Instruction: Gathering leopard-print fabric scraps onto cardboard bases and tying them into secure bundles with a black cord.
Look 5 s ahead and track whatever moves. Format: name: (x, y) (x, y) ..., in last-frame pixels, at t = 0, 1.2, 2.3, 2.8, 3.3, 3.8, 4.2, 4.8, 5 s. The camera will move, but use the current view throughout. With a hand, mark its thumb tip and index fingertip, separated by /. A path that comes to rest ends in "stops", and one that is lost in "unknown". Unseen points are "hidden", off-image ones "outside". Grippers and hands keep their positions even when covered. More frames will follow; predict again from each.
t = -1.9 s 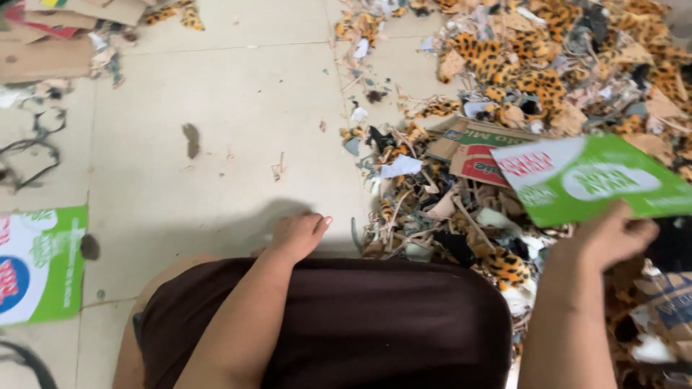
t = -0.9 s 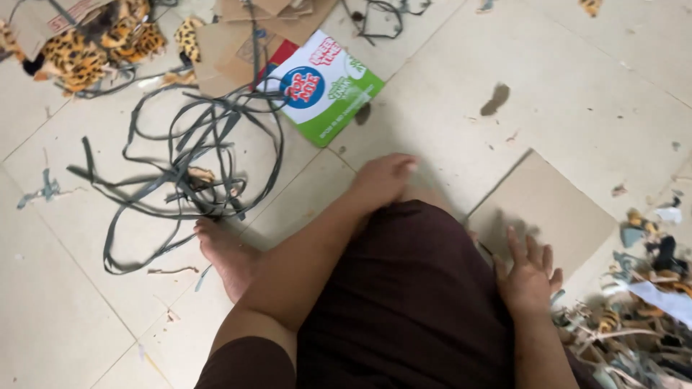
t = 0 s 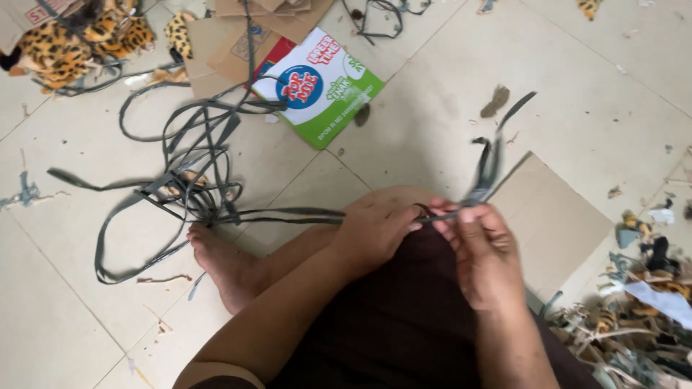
cardboard square with green printed side: (546, 225) (537, 229) outside stops
black cord: (335, 214) (487, 205) (564, 230) outside stops
black cord: (330, 221) (482, 248) (501, 266) (563, 270) (598, 223) (517, 190) (605, 145) stops
left hand: (422, 220)/(421, 208) (510, 201)/(496, 177) (518, 227)/(523, 222) (543, 268)/(536, 275) unknown
right hand: (466, 211)/(459, 215) (555, 282)/(573, 271) (636, 339)/(630, 335) (630, 310)/(642, 285) (594, 310)/(624, 294) (526, 287)/(532, 270) (558, 289)/(578, 267) (599, 327)/(631, 314) outside

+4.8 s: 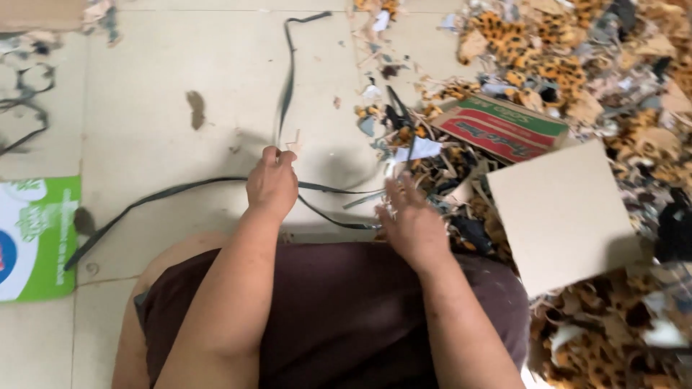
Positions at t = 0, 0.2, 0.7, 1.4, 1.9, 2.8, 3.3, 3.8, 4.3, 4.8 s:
cardboard square with green printed side: (563, 217) (563, 217) (525, 153) (299, 181) (310, 176) stops
stack of red printed cardboard pieces: (500, 130) (500, 130) (500, 130) (500, 130) (500, 130) (504, 126) (601, 97) outside outside outside
black cord: (240, 179) (240, 179) (211, 190) (218, 181) stops
short leopard-print fabric scrap: (523, 252) (523, 252) (523, 252) (523, 252) (523, 252) (523, 252) (523, 252) (523, 252) (535, 254) (517, 211)
left hand: (288, 176)/(289, 163) (325, 195)/(331, 196) (242, 175)/(260, 173) (255, 165)/(241, 158) (262, 191)/(255, 157) (299, 221)/(298, 170) (302, 220)/(299, 169) (471, 234)/(481, 218) (517, 263)/(525, 245) (510, 217)/(505, 210)
right hand: (379, 212)/(388, 183) (464, 221)/(494, 186) (505, 227)/(503, 186) (326, 226)/(288, 210) (319, 231)/(309, 210) (480, 161)/(492, 139) (607, 168)/(616, 140) outside (648, 382)/(663, 357) (534, 230)/(536, 215)

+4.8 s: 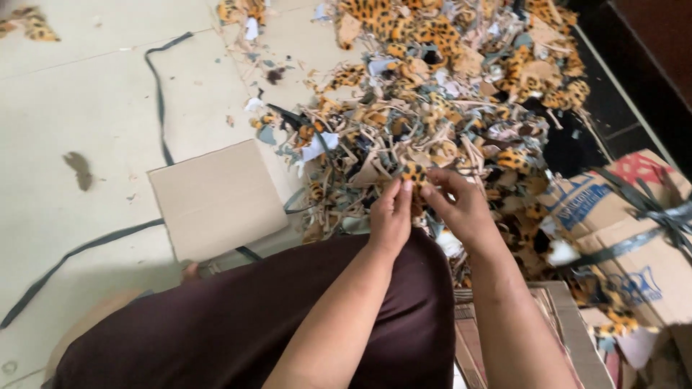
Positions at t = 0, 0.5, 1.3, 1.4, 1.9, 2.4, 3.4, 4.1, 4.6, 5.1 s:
short leopard-print fabric scrap: (414, 176) (282, 171) (214, 184) (214, 174) (218, 170) (212, 179) stops
tapered leopard-print fabric scrap: hidden hidden hidden hidden hidden (323, 160) (237, 203) (225, 211) (218, 213) (205, 214)
left hand: (407, 184)/(407, 178) (276, 172)/(280, 165) (205, 187)/(205, 153) (200, 188)/(201, 153) (209, 195)/(220, 184) (242, 224)/(255, 209) (237, 207)/(228, 202) (184, 222)/(199, 212) (192, 216)/(203, 213) (314, 225)/(324, 219)
right hand: (426, 190)/(427, 176) (289, 180)/(285, 155) (228, 171)/(228, 165) (237, 161)/(239, 157) (326, 156)/(323, 149) (310, 171)/(315, 162) (249, 206)/(247, 193) (258, 201)/(254, 195) (264, 201)/(263, 194) (429, 225)/(437, 212)

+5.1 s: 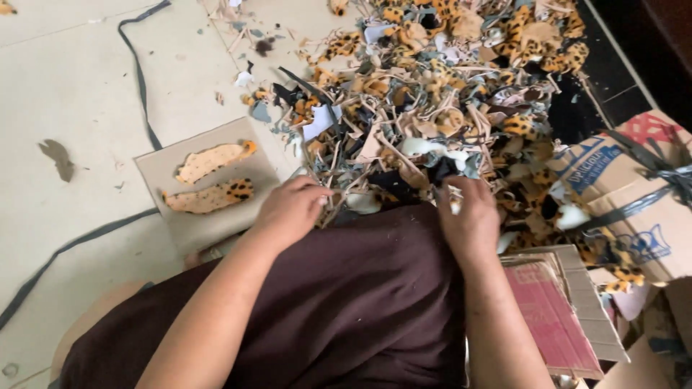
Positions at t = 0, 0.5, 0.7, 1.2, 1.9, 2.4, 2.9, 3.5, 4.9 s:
white fabric scrap: (456, 197) (550, 164) (465, 154) (243, 167) stops
tangled clump of mixed fabric strips: hidden hidden hidden hidden (429, 137) (475, 128) (464, 131) (455, 108) (451, 114)
left hand: (321, 202)/(330, 196) (426, 200)/(438, 201) (424, 186)/(428, 187) (242, 144)/(235, 163) (352, 148)/(360, 130) (407, 131)/(406, 123) (416, 154)/(420, 114) (402, 151)/(405, 126) (502, 156)/(482, 145)
right hand: (437, 196)/(445, 182) (552, 175)/(557, 173) (472, 158)/(470, 152) (267, 180)/(270, 171) (400, 147)/(403, 118) (486, 147)/(487, 133) (482, 122)/(505, 102) (414, 156)/(427, 109) (519, 151)/(514, 153)

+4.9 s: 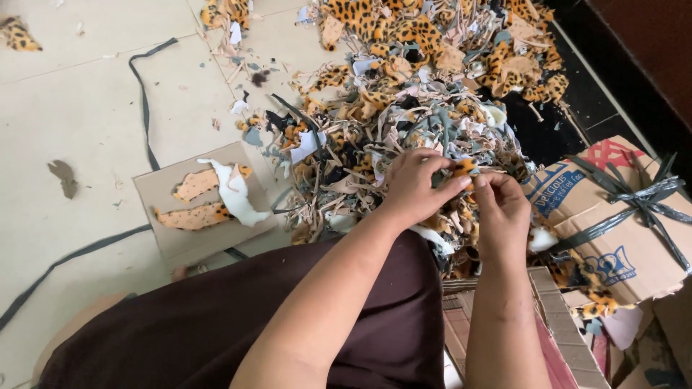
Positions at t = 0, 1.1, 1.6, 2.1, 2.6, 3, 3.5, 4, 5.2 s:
long leopard-print fabric strip: (465, 169) (197, 212) (212, 234) (212, 234) (205, 237) stops
triangular leopard-print fabric scrap: hidden hidden hidden hidden hidden (489, 185) (533, 153) (492, 157) (366, 166)
left hand: (466, 180)/(451, 170) (181, 218)/(178, 210) (183, 243)/(187, 250) (178, 226)/(178, 224) (258, 212)/(262, 207) (434, 227)/(454, 232) (429, 172)/(443, 168) (460, 183)/(457, 184) (361, 189)/(364, 165)
right hand: (480, 176)/(477, 178) (222, 198)/(228, 206) (236, 221)/(240, 215) (240, 217)/(237, 210) (327, 208)/(319, 195) (484, 202)/(503, 189) (547, 160)/(544, 147) (526, 150)/(521, 144) (511, 140)/(512, 136)

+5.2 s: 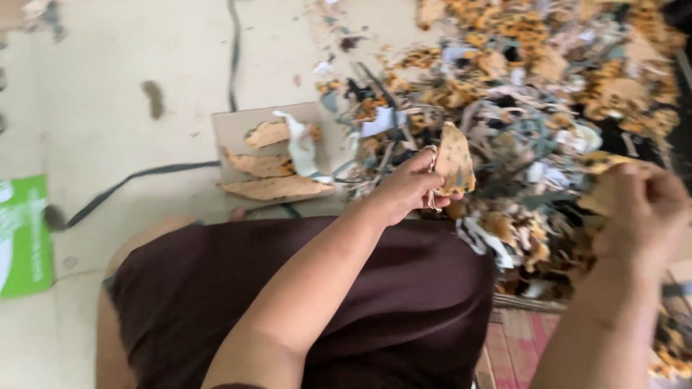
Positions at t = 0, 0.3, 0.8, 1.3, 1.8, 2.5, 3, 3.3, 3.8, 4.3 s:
triangular leopard-print fabric scrap: (454, 160) (324, 136) (193, 109) (275, 143) (268, 125) (276, 134) (276, 134) (276, 134) (276, 134) hidden
jagged leopard-print fabric scrap: (605, 182) (428, 152) (248, 139) (240, 139) (234, 133) (245, 140) (245, 140) (245, 140) (245, 140) hidden
tangled clump of mixed fabric strips: (519, 146) (519, 146) (519, 146) (519, 146) (519, 146) (524, 141) (595, 152) outside (650, 101) (309, 113)
left hand: (442, 181)/(451, 158) (316, 154)/(318, 131) (190, 129)/(181, 112) (265, 157)/(266, 151) (254, 168)/(265, 144) (317, 183)/(331, 171) (458, 184)/(478, 164) (555, 202)/(542, 99) (549, 90)/(563, 113) (259, 112)/(259, 65)
right hand: (625, 170)/(627, 165) (437, 132)/(435, 134) (260, 123)/(268, 125) (279, 128)/(285, 122) (286, 160)/(279, 149) (462, 172)/(473, 146) (627, 158)/(646, 144) outside outside (326, 114)/(329, 103)

